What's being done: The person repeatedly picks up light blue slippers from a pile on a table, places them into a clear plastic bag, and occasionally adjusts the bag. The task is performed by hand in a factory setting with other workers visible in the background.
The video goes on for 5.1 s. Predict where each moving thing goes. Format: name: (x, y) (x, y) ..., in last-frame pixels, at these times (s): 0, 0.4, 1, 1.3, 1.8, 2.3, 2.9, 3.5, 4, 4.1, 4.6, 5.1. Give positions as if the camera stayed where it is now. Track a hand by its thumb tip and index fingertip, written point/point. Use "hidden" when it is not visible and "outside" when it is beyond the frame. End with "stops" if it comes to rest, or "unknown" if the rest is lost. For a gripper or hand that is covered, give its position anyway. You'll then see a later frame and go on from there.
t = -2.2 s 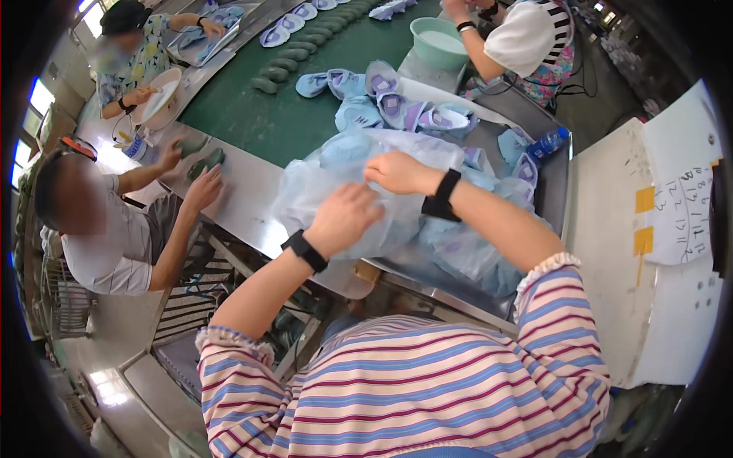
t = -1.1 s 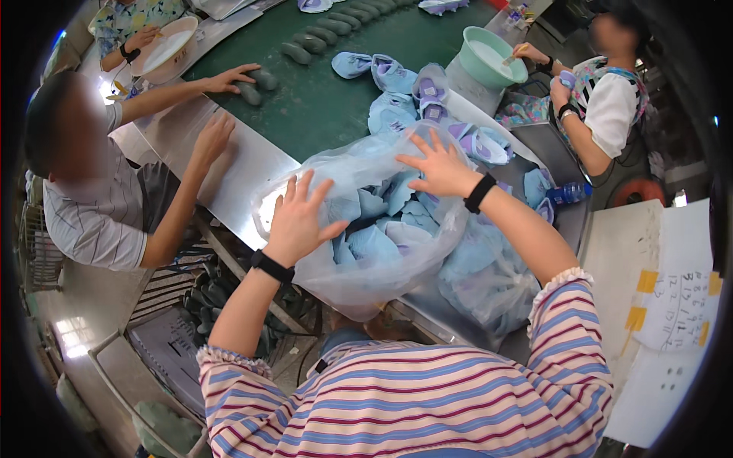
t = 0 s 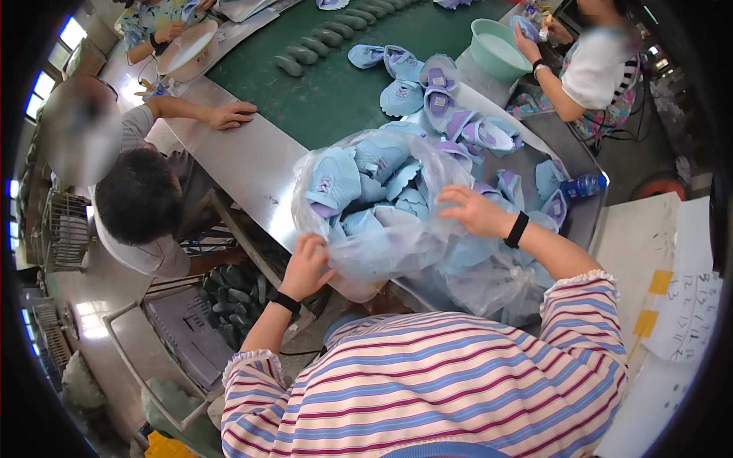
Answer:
bunch of light blue shoe uppers: hidden (365, 237) (363, 206) (367, 220) (403, 205) (447, 199) (405, 171) (449, 197) (457, 209) (430, 220) (423, 218) (439, 208)
bunch of light blue shoe uppers: hidden hidden hidden (372, 164) (374, 163) (353, 168) (373, 188) (361, 214) (365, 191) (388, 186) (384, 169) (390, 165)
left hand: (327, 268)/(325, 259) (324, 286)/(326, 263) (348, 254)/(348, 219) (304, 179)/(305, 156) (325, 193)/(349, 189) (328, 189)/(330, 164) (378, 187)/(369, 166) (333, 225)/(334, 180) (351, 174)/(355, 153) (372, 191)/(380, 183) (386, 189)/(391, 177) (411, 213)/(412, 182)
right hand: (464, 216)/(443, 214) (451, 263)/(438, 256) (362, 215)/(372, 181) (381, 222)/(384, 199) (421, 208)/(427, 190) (470, 202)/(477, 179) (404, 190)/(414, 151) (471, 202)/(469, 183) (481, 234)/(490, 197) (460, 244)/(470, 208) (442, 222)/(454, 184) (459, 197)/(470, 176)

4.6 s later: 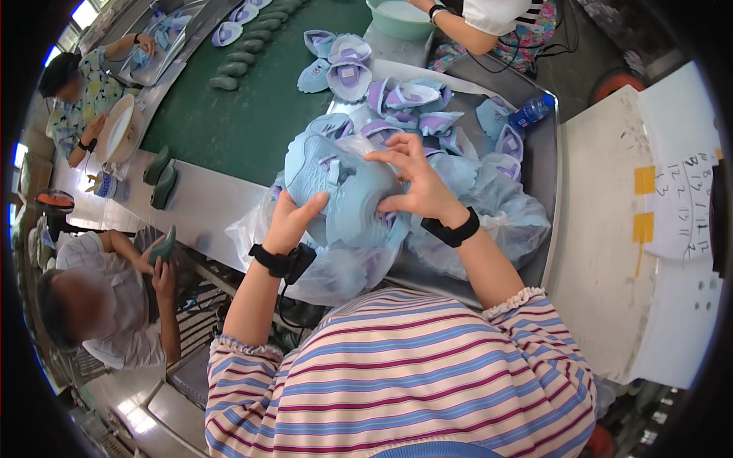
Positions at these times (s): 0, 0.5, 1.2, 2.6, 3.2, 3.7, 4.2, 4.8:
bunch of light blue shoe uppers: (366, 206) (380, 191) (439, 153) hidden hidden hidden hidden hidden
bunch of light blue shoe uppers: (315, 174) (316, 169) (303, 152) (312, 180) (303, 121) (326, 127) stops
light blue shoe upper: hidden hidden hidden (500, 110) (463, 178) (408, 186) (185, 94) (172, 97)
left hand: (318, 193)/(321, 179) (344, 210)/(337, 179) (304, 183)/(297, 162) (277, 174)/(271, 167) (271, 104)/(265, 103) (394, 192)/(388, 165) (178, 97)/(176, 104) (306, 210)/(285, 185)
right hand: (381, 205)/(378, 164) (391, 174)/(396, 149) (455, 102)/(467, 67) (529, 101)/(514, 95) (475, 175)/(452, 157) (426, 173)/(421, 165) (407, 178)/(399, 175) (365, 188)/(364, 180)

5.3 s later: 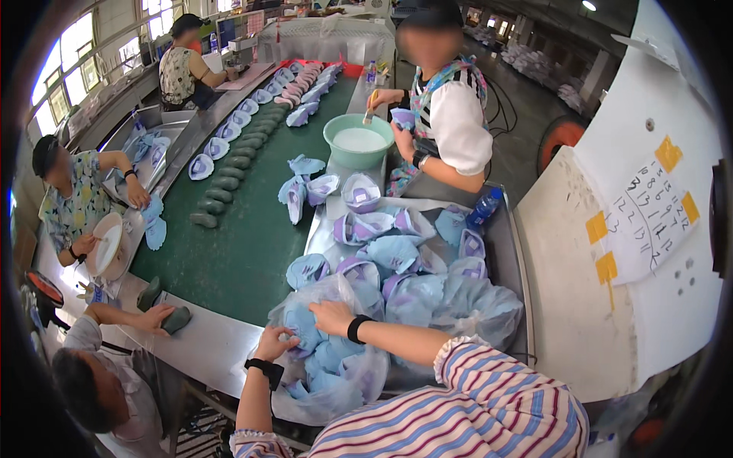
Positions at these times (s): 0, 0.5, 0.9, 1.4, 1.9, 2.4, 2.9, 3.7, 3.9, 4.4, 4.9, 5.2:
clear plastic bag: (330, 353) (330, 353) (330, 353) (330, 353) (330, 353) (327, 348) (330, 329) (317, 332) stops
stack of light blue shoe uppers: (304, 326) (318, 317) (319, 318) (332, 326) (155, 206) (177, 217) stops
blue shoe upper with purple laces: hidden hidden hidden hidden hidden hidden hidden (322, 310) (307, 338) (328, 330) (324, 307) (332, 317)
blue shoe upper with purple lining: hidden hidden hidden hidden hidden hidden hidden (367, 286) (364, 300) (361, 303) (360, 305) (359, 313)
left hand: (294, 342)/(287, 333) (291, 337)/(297, 316) (297, 333)/(287, 312) (318, 326)/(319, 311) (187, 221)/(180, 217) (331, 380)/(326, 353) (338, 301)/(335, 278) (305, 310)/(305, 311) (298, 330)/(288, 326) (303, 296)/(305, 299) (322, 288)/(310, 284) (378, 346)/(350, 312)
right hand: (318, 322)/(316, 307) (347, 295)/(336, 279) (364, 286)/(355, 281) (343, 315)/(332, 295) (356, 334)/(350, 327) (394, 301)/(381, 277) (401, 282)/(396, 265) (381, 279)/(365, 257) (390, 290)/(365, 276) (371, 305)/(377, 282) (351, 316)/(359, 296) (360, 294)/(361, 286)

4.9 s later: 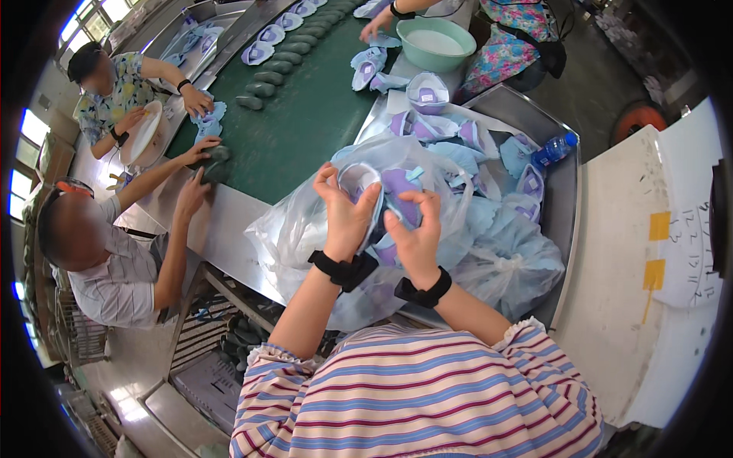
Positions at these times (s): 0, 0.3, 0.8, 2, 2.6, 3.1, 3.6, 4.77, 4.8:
clear plastic bag: (338, 229) (338, 229) (338, 229) (338, 229) (338, 229) (332, 233) (340, 246) (363, 266) (363, 266)
blue shoe upper with purple laces: (360, 200) (367, 215) (332, 193) (425, 122) hidden hidden hidden hidden hidden
blue shoe upper with purple lining: (401, 206) (398, 215) (377, 201) (540, 174) (209, 110) (210, 124) hidden hidden hidden
stack of light blue shoe uppers: hidden hidden hidden hidden hidden (364, 242) (362, 253) (383, 191) (382, 192)
left hand: (362, 178)/(351, 172) (408, 260)/(388, 213) (319, 219)/(326, 186) (421, 105)/(428, 84) (204, 104)/(201, 103) (342, 292)/(349, 254) (342, 269)/(328, 251) (387, 206)/(339, 176) (388, 209)/(337, 180)
right hand: (388, 217)/(403, 197) (405, 194)/(408, 187) (407, 247)/(394, 239) (532, 208)/(551, 197) (406, 231)/(392, 219) (400, 232)/(381, 202) (395, 237)/(358, 224) (425, 194)/(404, 162) (427, 193)/(404, 162)

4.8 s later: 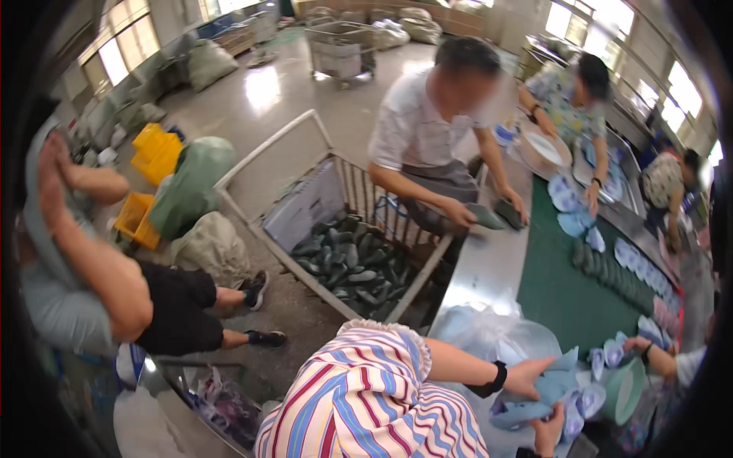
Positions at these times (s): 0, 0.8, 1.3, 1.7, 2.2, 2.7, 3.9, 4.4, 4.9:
clear plastic bag: (493, 353) (493, 353) (493, 353) (493, 353) (493, 353) (493, 353) (493, 353) (486, 385) (466, 367)
stack of light blue shoe uppers: (541, 389) (485, 269) (503, 301) (505, 296) (544, 299) (563, 351) (617, 214) (600, 234) (600, 234)
light blue shoe upper: hidden (536, 381) (522, 377) (563, 446) hidden hidden hidden hidden hidden
left hand: (536, 397)/(556, 356) (470, 268)/(469, 243) (491, 302)/(491, 278) (491, 298)/(493, 281) (522, 286)/(527, 280) (535, 313)/(542, 320) (608, 239)/(604, 227) (444, 379)/(474, 381) (420, 350)/(447, 328)
right hand: (530, 420)/(551, 398) (548, 395)/(558, 372) (545, 381)/(545, 358) (573, 455)/(581, 450) (518, 391)/(535, 393) (514, 396)/(531, 394) (474, 428)/(481, 416) (450, 417)/(451, 406) (480, 405)/(499, 386)

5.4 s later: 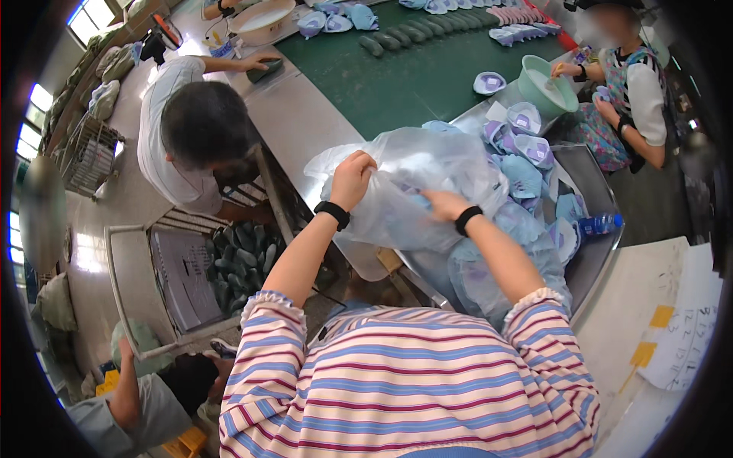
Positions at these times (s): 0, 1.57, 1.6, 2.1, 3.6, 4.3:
clear plastic bag: (407, 192) (402, 218) (400, 218) (393, 213) (402, 205) (405, 203)
light blue shoe upper: hidden (378, 190) (379, 188) (415, 182) (459, 229) (555, 212)
left hand: (370, 173)/(371, 173) (351, 225)/(361, 209) (351, 226)/(361, 209) (338, 240)/(347, 235) (348, 156)/(356, 146) (390, 253)/(393, 243)
right hand: (424, 219)/(421, 193) (391, 223)/(387, 159) (393, 222)/(388, 160) (419, 175)/(437, 152) (481, 207)/(465, 195) (578, 198)/(589, 191)

